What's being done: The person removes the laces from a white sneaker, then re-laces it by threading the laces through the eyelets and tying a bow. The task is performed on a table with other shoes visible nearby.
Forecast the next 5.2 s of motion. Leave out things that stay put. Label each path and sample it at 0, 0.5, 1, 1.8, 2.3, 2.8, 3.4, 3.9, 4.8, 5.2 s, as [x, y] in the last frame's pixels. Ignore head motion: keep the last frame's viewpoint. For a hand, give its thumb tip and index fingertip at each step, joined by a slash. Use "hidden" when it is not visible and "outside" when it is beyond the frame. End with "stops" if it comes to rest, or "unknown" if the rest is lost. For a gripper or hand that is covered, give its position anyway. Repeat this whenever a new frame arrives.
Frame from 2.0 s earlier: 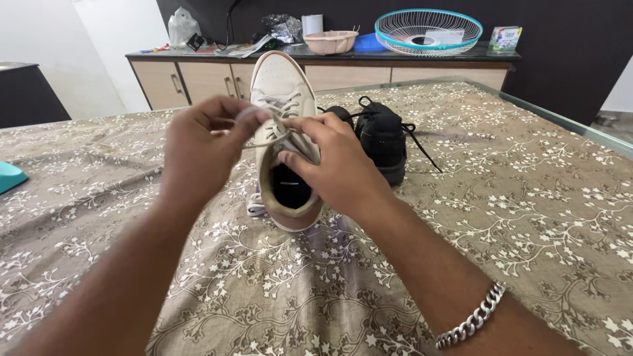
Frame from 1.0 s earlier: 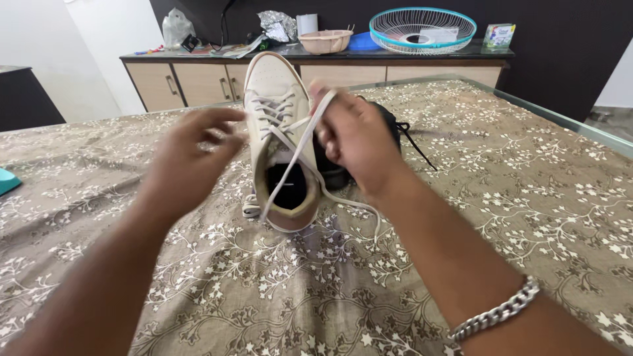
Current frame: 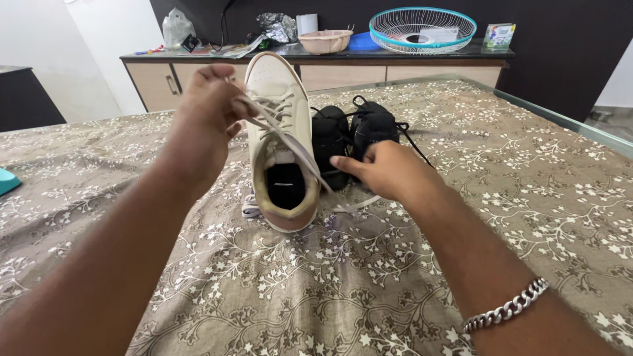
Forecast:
white sneaker: [280, 141] [280, 141] [276, 142] [277, 136] [277, 137] [277, 140] [278, 127] stops
white shoelace: [275, 125] [268, 122] [274, 123] [269, 123] [271, 122] [275, 123] [276, 119] [284, 130] [262, 130] [266, 121]
left hand: [243, 91]/[235, 75] [74, 100]/[116, 112] [260, 163]/[241, 142] [259, 176]/[238, 138] [258, 175]/[239, 133] [250, 174]/[232, 130] [256, 168]/[236, 126] [260, 177]/[228, 122] [201, 105]/[232, 137] outside/[55, 149]
right hand: [334, 164]/[370, 175] [289, 137]/[295, 137] [285, 144]/[283, 122] [277, 138]/[285, 133] [278, 141]/[282, 129] [330, 110]/[331, 124] [304, 113]/[312, 121] [465, 113]/[440, 117] [276, 169]/[302, 114] [288, 144]/[315, 126]

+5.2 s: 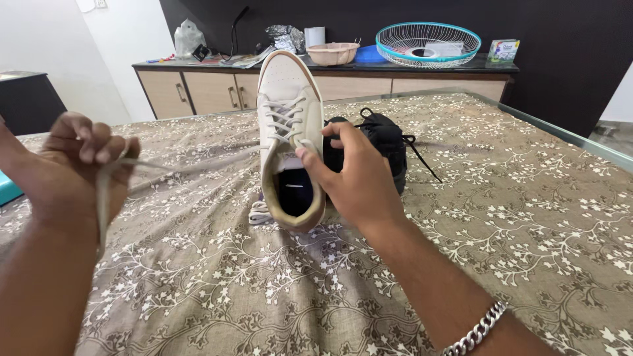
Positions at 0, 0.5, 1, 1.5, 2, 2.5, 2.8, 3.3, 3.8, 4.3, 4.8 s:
white shoelace: [280, 131] [284, 126] [286, 121] [291, 122] [289, 126] [293, 122] [289, 125] [290, 122] [283, 129] [290, 122] [286, 128]
left hand: outside/[82, 155] [283, 155]/[283, 148] [286, 150]/[282, 139] [278, 144]/[281, 142] [286, 148]/[281, 133] [289, 144]/[286, 135] [272, 137]/[270, 137] [285, 142]/[287, 133] [259, 134]/[264, 138] [286, 143]/[285, 136] [245, 139]/[254, 144]
right hand: [302, 154]/[327, 137] [294, 159]/[320, 162] [300, 158]/[317, 165] [298, 156]/[317, 165] [300, 157]/[320, 169] [306, 151]/[316, 158] [307, 149]/[316, 156] [311, 151]/[318, 156] [301, 156]/[313, 161] stops

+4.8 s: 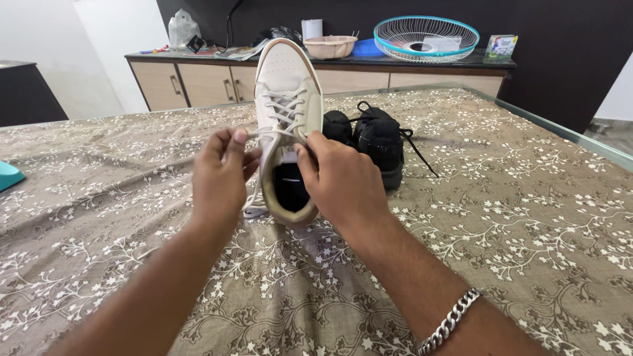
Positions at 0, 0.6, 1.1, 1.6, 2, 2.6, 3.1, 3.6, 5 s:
white shoelace: [282, 121] [275, 118] [265, 126] [268, 130] [272, 126] [266, 126] [272, 127] [269, 124] [275, 132]
left hand: [239, 131]/[249, 137] [295, 190]/[254, 165] [317, 227]/[253, 150] [315, 229]/[257, 147] [318, 223]/[250, 147] [312, 226]/[266, 161] [317, 227]/[252, 150] [314, 224]/[272, 158] [318, 227]/[255, 146]
right hand: [299, 148]/[313, 155] [282, 139]/[294, 127] [270, 135]/[279, 131] [260, 144]/[263, 129] [289, 154]/[291, 134] [258, 175]/[259, 161] [291, 151]/[292, 135] [259, 180]/[256, 167] [298, 161]/[293, 138]

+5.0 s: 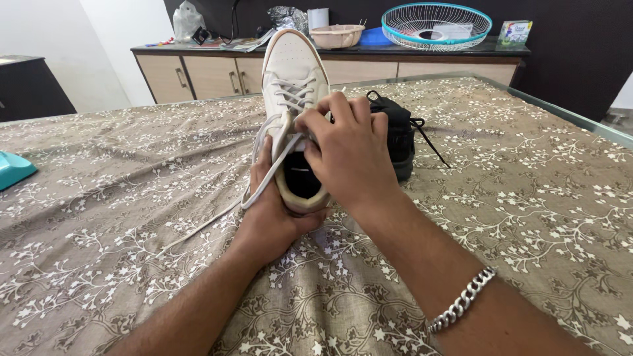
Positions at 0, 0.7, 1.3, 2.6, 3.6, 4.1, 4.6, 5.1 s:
white shoelace: [283, 121] [285, 107] [283, 110] [285, 102] [289, 108] [284, 108] [289, 110] [282, 107]
left hand: [328, 217]/[263, 135] [325, 217]/[263, 137] [324, 217]/[259, 132] [322, 207]/[272, 136] [277, 155]/[276, 164] [271, 157]/[276, 168] [278, 162]/[268, 184] [278, 164]/[270, 183]
right hand: [307, 150]/[302, 126] [290, 162]/[290, 133] [288, 152]/[292, 143] [302, 115]/[309, 111] [312, 117]/[322, 113] [287, 142]/[292, 130] [309, 111]/[314, 106] [292, 127]/[300, 121]

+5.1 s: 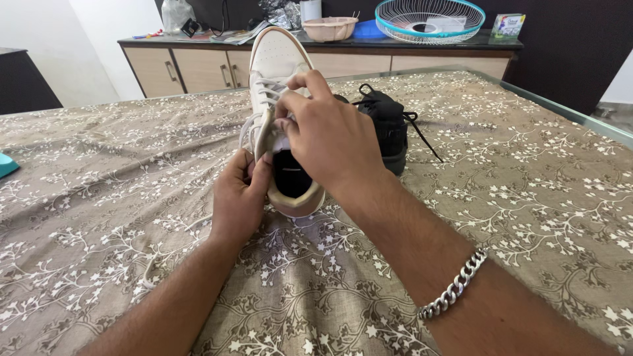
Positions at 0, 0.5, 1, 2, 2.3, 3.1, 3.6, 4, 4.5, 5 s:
right hand: [283, 122]/[290, 115] [283, 127]/[288, 107] [297, 108]/[302, 102] [307, 115]/[310, 104] [282, 126]/[286, 117] [301, 115]/[309, 102] [286, 117]/[293, 112] [320, 100]/[320, 111] [279, 127]/[283, 117] [318, 97]/[317, 107]

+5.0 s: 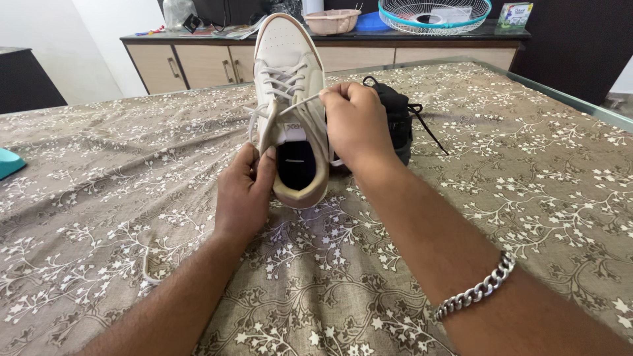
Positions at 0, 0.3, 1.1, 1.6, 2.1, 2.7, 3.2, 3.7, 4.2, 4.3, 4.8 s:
left hand: [271, 154]/[270, 172] [272, 154]/[269, 170] [269, 153]/[273, 169] [273, 152]/[259, 177] [276, 117]/[265, 103] [294, 103]/[290, 91] [291, 111]/[287, 105] [264, 93]/[262, 94] [290, 101]/[282, 100] [289, 97]/[277, 98] [255, 99]/[254, 101]
right hand: [322, 89]/[321, 100] [290, 129]/[292, 111] [335, 88]/[333, 90] [338, 100]/[351, 117] [297, 127]/[314, 135] [297, 121]/[321, 130] [302, 123]/[319, 119] [302, 126]/[319, 123] [304, 124]/[320, 124] [303, 124]/[319, 123] [301, 128]/[320, 127]

